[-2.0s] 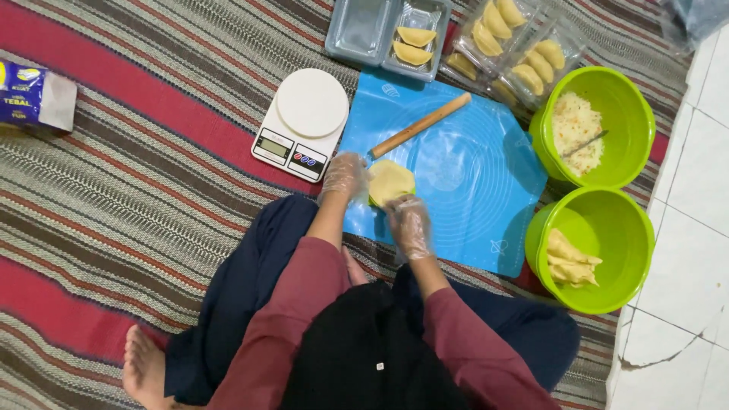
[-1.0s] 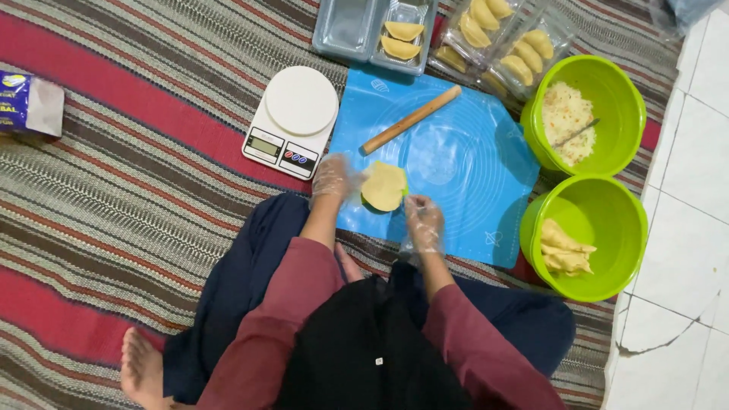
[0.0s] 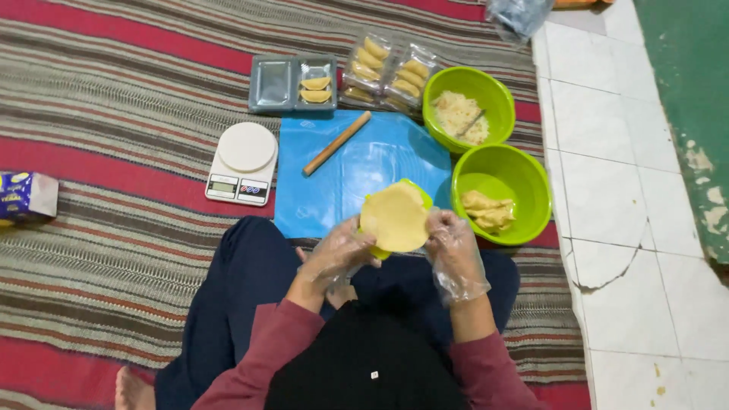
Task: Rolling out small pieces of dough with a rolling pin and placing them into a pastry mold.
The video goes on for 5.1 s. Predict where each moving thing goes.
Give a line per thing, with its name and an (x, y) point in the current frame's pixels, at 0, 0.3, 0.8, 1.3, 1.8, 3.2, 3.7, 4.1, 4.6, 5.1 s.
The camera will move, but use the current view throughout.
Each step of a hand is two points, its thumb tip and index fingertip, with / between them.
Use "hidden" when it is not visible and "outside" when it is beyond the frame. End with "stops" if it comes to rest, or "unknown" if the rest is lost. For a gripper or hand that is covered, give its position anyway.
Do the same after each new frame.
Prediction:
green plastic pastry mold: (395, 220) (433, 256) (433, 255) (414, 254) (407, 256) (404, 274) (404, 279) (404, 278) (403, 274) (408, 251)
flat round sheet of dough: (394, 218) (430, 254) (433, 257) (413, 257) (406, 259) (405, 277) (405, 286) (405, 283) (403, 278) (408, 253)
left hand: (383, 243)/(383, 224) (410, 282)/(419, 261) (423, 283)/(418, 262) (400, 276)/(402, 261) (391, 270)/(398, 266) (378, 267)/(377, 267) (381, 275)/(380, 272) (380, 269)/(382, 270) (379, 255)/(384, 262) (401, 261)/(399, 242)
right hand: (426, 229)/(426, 226) (478, 244)/(458, 247) (456, 252)/(472, 248) (451, 240)/(458, 241) (449, 230)/(450, 233) (429, 243)/(427, 247) (423, 249)/(428, 255) (430, 244)/(422, 246) (425, 245)/(419, 237) (461, 232)/(438, 228)

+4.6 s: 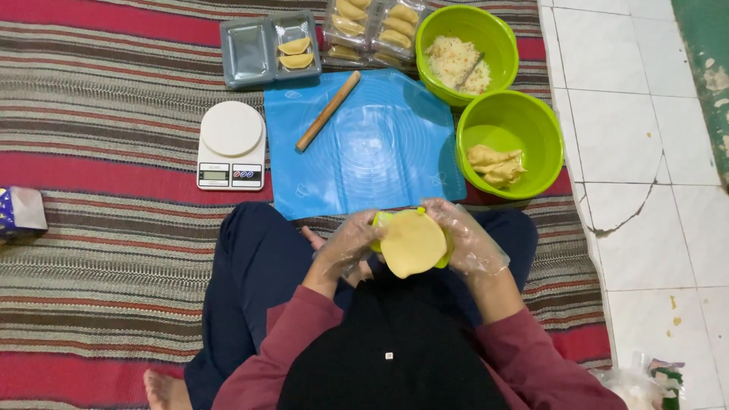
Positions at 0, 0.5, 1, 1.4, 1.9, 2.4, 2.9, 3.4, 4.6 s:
green plastic pastry mold: (411, 239) (413, 215) (402, 221) (403, 221) (400, 230) (401, 229) (400, 233) (400, 231) (413, 222)
flat round sheet of dough: (412, 243) (414, 217) (402, 222) (403, 224) (400, 233) (401, 231) (400, 236) (400, 235) (412, 225)
left hand: (384, 224)/(390, 230) (408, 226)/(403, 206) (376, 225)/(389, 214) (372, 203)/(388, 219) (305, 234)/(343, 205) (373, 209)/(389, 222) (371, 211)/(385, 223) (377, 208)/(388, 216) (373, 216)/(393, 207)
right hand: (430, 206)/(423, 198) (467, 188)/(442, 186) (429, 203)/(427, 193) (419, 208)/(426, 207) (419, 220)/(428, 223) (418, 212)/(425, 209) (420, 215)/(422, 222) (416, 213)/(422, 211) (441, 197)/(436, 205)

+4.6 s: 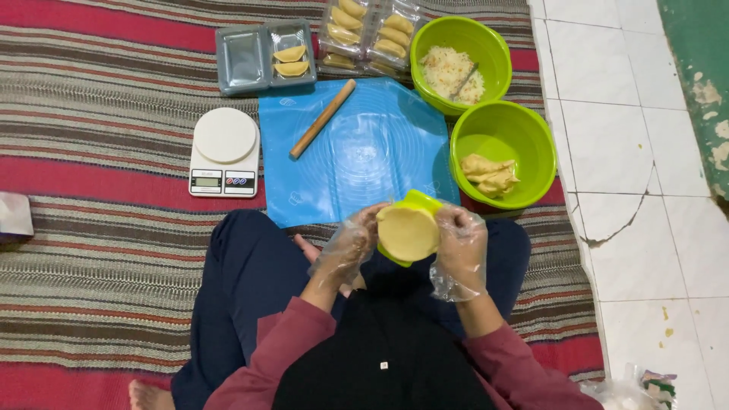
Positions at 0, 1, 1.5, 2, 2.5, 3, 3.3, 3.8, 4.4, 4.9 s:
left hand: (369, 223)/(389, 213) (400, 245)/(391, 233) (399, 242)/(391, 232) (400, 243)/(389, 232) (402, 242)/(391, 230) (394, 244)/(386, 233) (395, 249)/(389, 236) (398, 251)/(392, 238) (396, 256)/(390, 245) (397, 255)/(394, 251)
right hand: (437, 204)/(432, 212) (424, 210)/(435, 211) (423, 212)/(434, 208) (432, 209)/(440, 210) (423, 214)/(434, 211) (433, 213)/(439, 217) (430, 213)/(439, 215) (427, 208)/(429, 204) (427, 214)/(437, 208) (438, 210)/(425, 214)

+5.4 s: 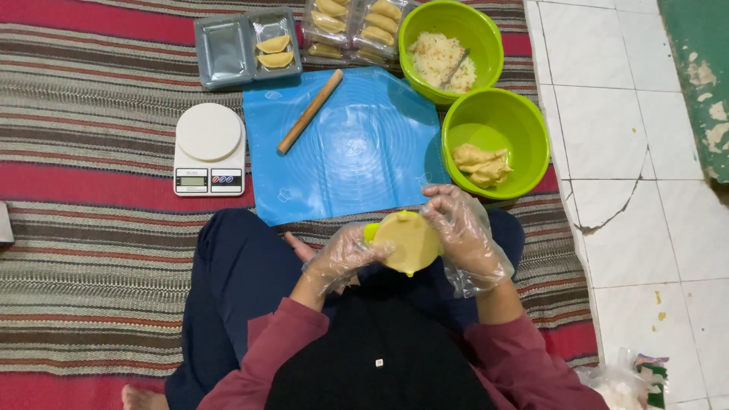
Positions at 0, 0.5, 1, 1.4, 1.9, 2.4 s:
green plastic pastry mold: (406, 240) (408, 246) (414, 231) (420, 203) (419, 181) (395, 170)
flat round sheet of dough: (407, 241) (408, 250) (417, 231) (427, 196) (426, 171) (401, 145)
left hand: (394, 255)/(391, 248) (392, 261)/(388, 253) (401, 244)/(397, 239) (380, 187)/(403, 197) (393, 169)/(401, 172) (370, 159)/(379, 163)
right hand: (422, 207)/(427, 216) (422, 217)/(424, 207) (426, 205)/(425, 204) (449, 171)/(434, 170) (450, 146)/(436, 146) (417, 116)/(403, 123)

